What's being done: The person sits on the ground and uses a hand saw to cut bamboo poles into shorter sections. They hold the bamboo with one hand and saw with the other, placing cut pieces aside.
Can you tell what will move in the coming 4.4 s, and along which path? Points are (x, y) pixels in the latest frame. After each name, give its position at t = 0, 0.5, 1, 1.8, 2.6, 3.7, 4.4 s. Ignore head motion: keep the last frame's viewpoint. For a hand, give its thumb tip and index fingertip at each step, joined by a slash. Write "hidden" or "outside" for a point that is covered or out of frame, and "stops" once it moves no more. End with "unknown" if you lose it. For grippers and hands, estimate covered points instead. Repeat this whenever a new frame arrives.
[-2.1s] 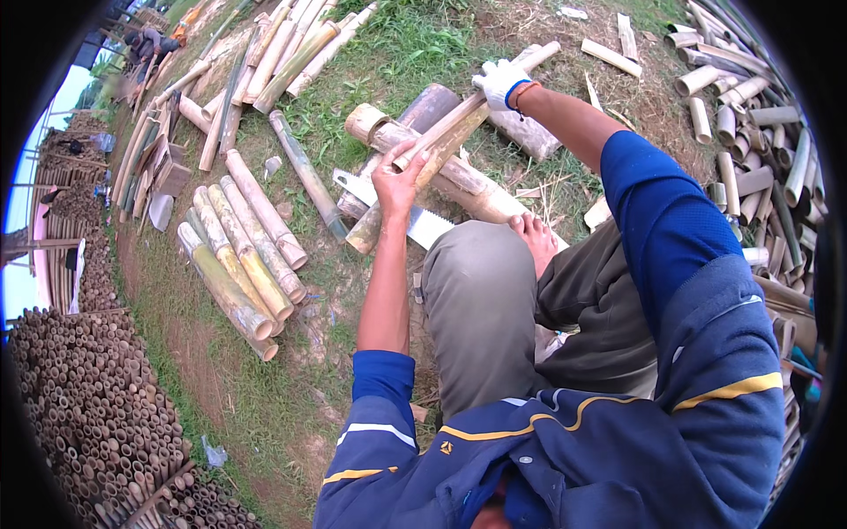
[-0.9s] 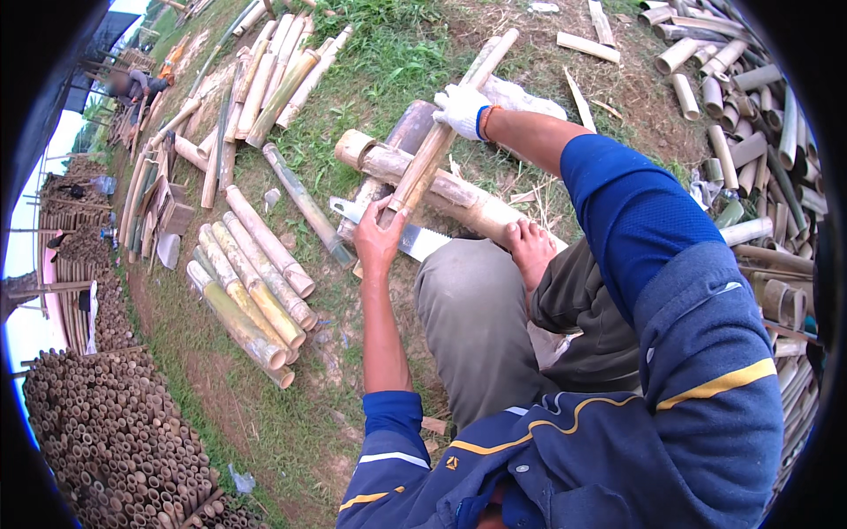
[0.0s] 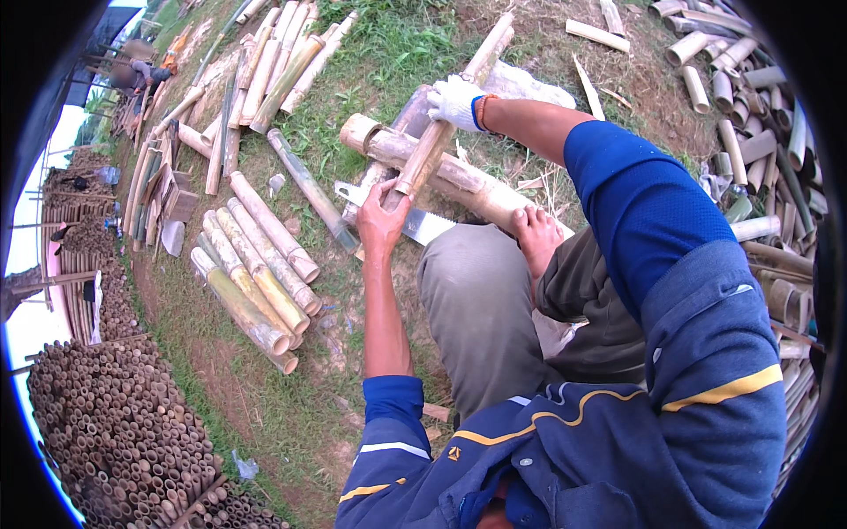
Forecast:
thin pale bamboo stick: (449, 110) (446, 113) (447, 107) (448, 99) (444, 106) (453, 104) (468, 100)
thick mottled yellow-green bamboo pole: (427, 151) (424, 157) (425, 155) (428, 152) (418, 166) (433, 152) (432, 155)
left hand: (411, 196)/(393, 182) (414, 198)/(390, 180) (416, 198)/(393, 177) (396, 187)/(385, 176) (413, 203)/(388, 174) stops
right hand: (444, 119)/(437, 116) (431, 108)/(436, 101) (425, 135)/(426, 125) (420, 133)/(422, 127) (421, 123)/(418, 116) (440, 95)/(444, 84) (453, 111)/(451, 101)

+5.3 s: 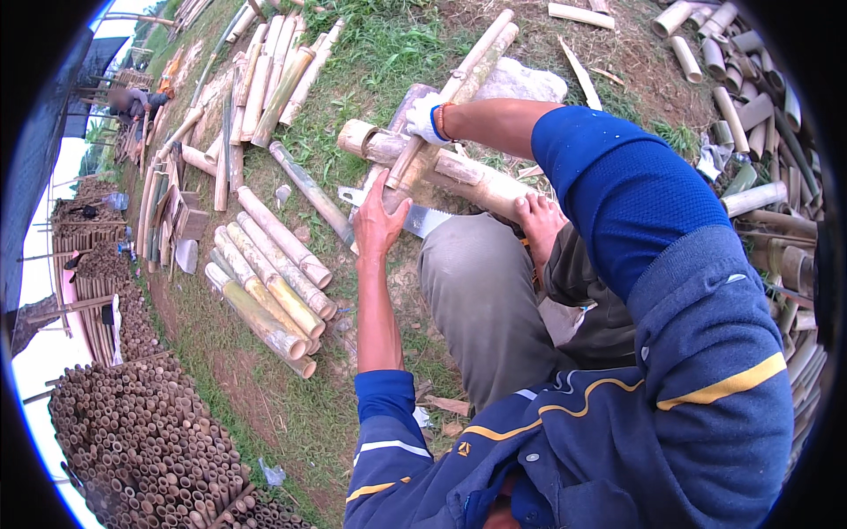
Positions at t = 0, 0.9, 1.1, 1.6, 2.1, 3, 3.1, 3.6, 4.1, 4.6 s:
thin pale bamboo stick: (446, 94) (439, 96) (442, 95) (453, 91) (455, 86) (455, 83) (458, 81) (447, 86) (451, 92) (466, 85)
thick mottled yellow-green bamboo pole: (423, 152) (419, 156) (423, 155) (433, 147) (435, 138) (429, 138) (430, 136) (424, 141) (437, 139) (445, 136)
hand saw with black and yellow handle: (427, 222) (427, 222) (427, 222) (427, 222) (461, 246) (455, 261) (476, 264) (673, 358) (458, 286) (395, 266)
left hand: (412, 200)/(385, 170) (399, 179)/(381, 159) (408, 168)/(394, 155) (409, 177)/(396, 164) (407, 177)/(392, 167) (402, 177)/(389, 166) (404, 174)/(391, 164) (399, 181)/(384, 169) (409, 177)/(393, 159) (410, 178)/(396, 159)
right hand: (418, 135)/(415, 130) (422, 141)/(411, 136) (428, 142)/(411, 136) (475, 244)/(462, 234) (503, 292)/(492, 272) (489, 301)/(485, 277) (502, 298)/(497, 272) (667, 335)/(657, 311) (593, 313)/(578, 291) (514, 270)/(515, 242)

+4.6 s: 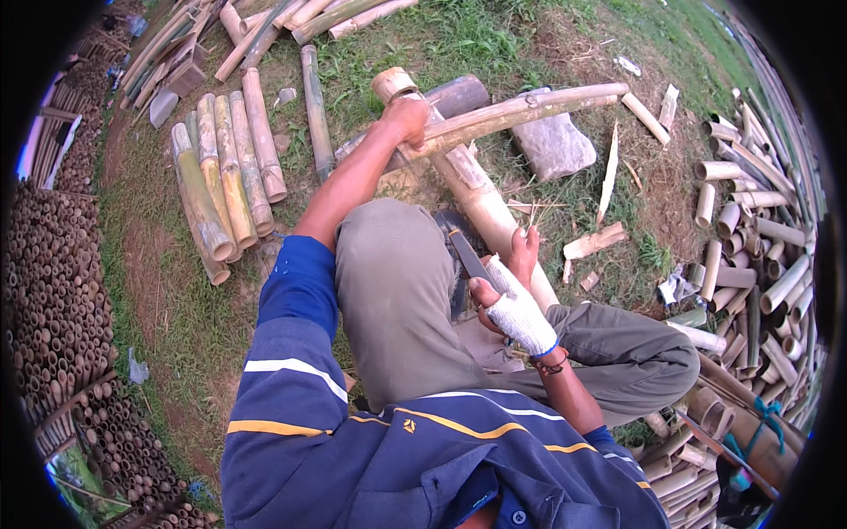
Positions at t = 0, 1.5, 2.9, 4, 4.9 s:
thin pale bamboo stick: (520, 106) (517, 116) (589, 155) (604, 228) hidden
thick mottled yellow-green bamboo pole: (471, 134) (474, 137) (461, 133) (464, 130) (453, 136)
hand saw with black and yellow handle: (438, 218) (456, 232) (447, 282) (469, 188) (333, 266)
left hand: (417, 149)/(416, 125) (423, 148)/(422, 122) (507, 168)/(513, 149) (385, 150)/(390, 139) (372, 169)/(374, 153)
right hand: (475, 281)/(486, 258) (455, 305)/(453, 286) (455, 311)/(478, 282) (520, 222)/(532, 211) (478, 293)/(466, 266)

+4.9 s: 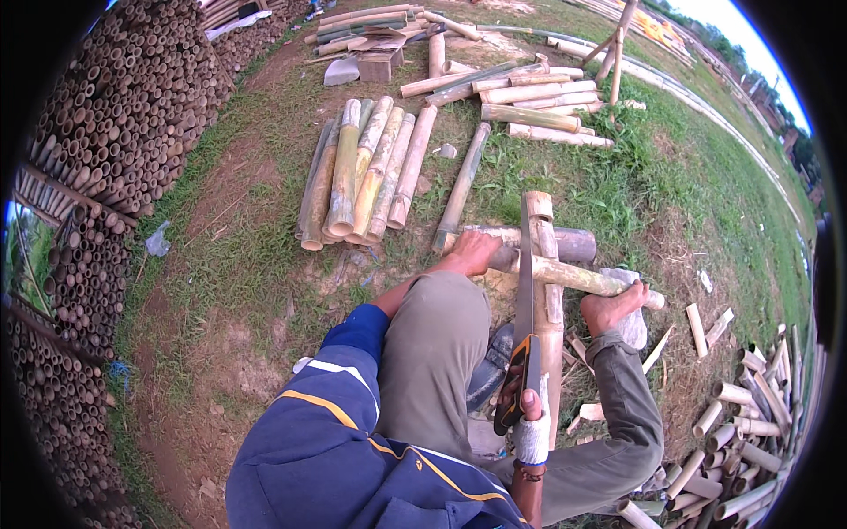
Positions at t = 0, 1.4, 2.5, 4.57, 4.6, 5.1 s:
hand saw with black and yellow handle: (524, 307) (514, 295) (523, 306) (526, 352) (525, 354) (505, 303)
left hand: (480, 257)/(490, 246) (476, 270)/(482, 243) (488, 278)/(502, 247) (486, 284)/(488, 258) (493, 285)/(494, 261) (466, 275)/(470, 256)
right hand: (524, 394)/(517, 372) (500, 366)/(519, 348) (524, 386)/(540, 361) (515, 414)/(531, 391) (517, 430)/(533, 409) (507, 386)/(523, 358)

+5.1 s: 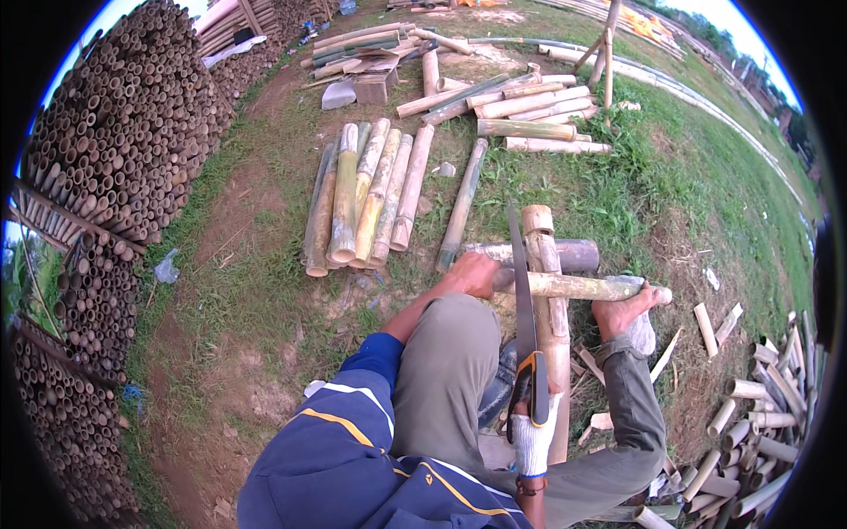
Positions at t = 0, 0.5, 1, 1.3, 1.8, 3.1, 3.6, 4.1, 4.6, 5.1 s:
thick mottled yellow-green bamboo pole: (556, 284) (570, 287) (577, 289) (554, 286) (565, 286) (569, 287) (574, 291) (570, 287) (568, 288) (563, 289)
hand saw with black and yellow handle: (524, 321) (539, 264) (546, 272) (526, 345) (533, 278) (537, 291) (543, 271) (538, 305) (536, 372) (533, 364)
left hand: (487, 292)/(491, 273) (500, 290)/(504, 269) (512, 295)/(517, 272) (486, 296)/(491, 272) (496, 295)/(503, 271) (500, 300)/(503, 276) (507, 293)/(510, 270) (502, 294)/(504, 271) (499, 295)/(500, 271) (494, 296)/(496, 272)
right hand: (524, 404)/(541, 376) (539, 334)/(555, 313) (542, 339)/(555, 324) (527, 428)/(539, 402) (531, 350)/(547, 329) (534, 369)/(548, 346) (543, 332)/(559, 312) (536, 380)/(550, 358) (530, 433)/(545, 410) (527, 447)/(543, 420)

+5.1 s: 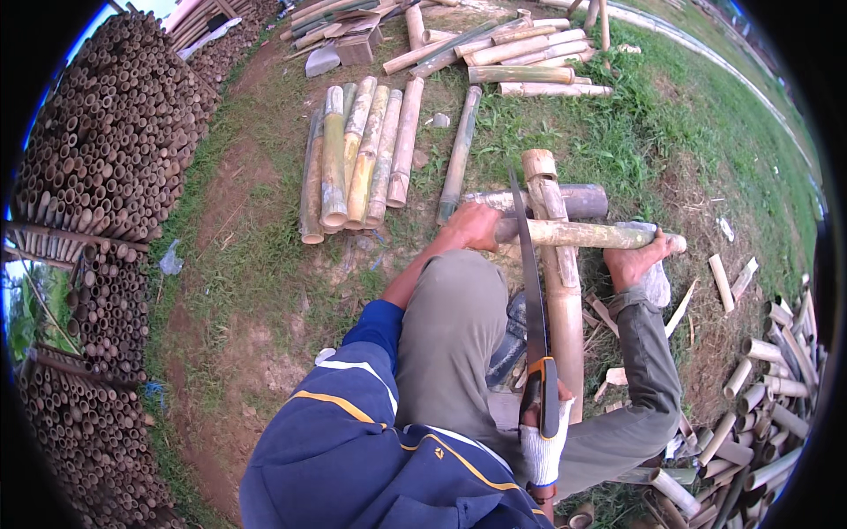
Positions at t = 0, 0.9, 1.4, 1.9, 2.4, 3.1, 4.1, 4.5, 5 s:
hand saw with black and yellow handle: (536, 317) (542, 251) (538, 320) (536, 332) (536, 266) (541, 307) (541, 235) (542, 334) (539, 293)
left hand: (492, 246)/(492, 221) (501, 247)/(503, 213) (495, 244)/(497, 211) (493, 245)/(494, 214) (497, 239)/(499, 209) (495, 243)/(498, 211) (499, 238)/(498, 204) (497, 243)/(500, 214) (494, 232)/(496, 205)
right hand: (536, 406)/(551, 377) (532, 316)/(551, 289) (530, 406)/(549, 373) (523, 414)/(547, 383) (526, 326)/(544, 298) (529, 386)/(553, 355) (539, 292)/(554, 267) (538, 428)/(559, 394) (537, 373)/(555, 342)

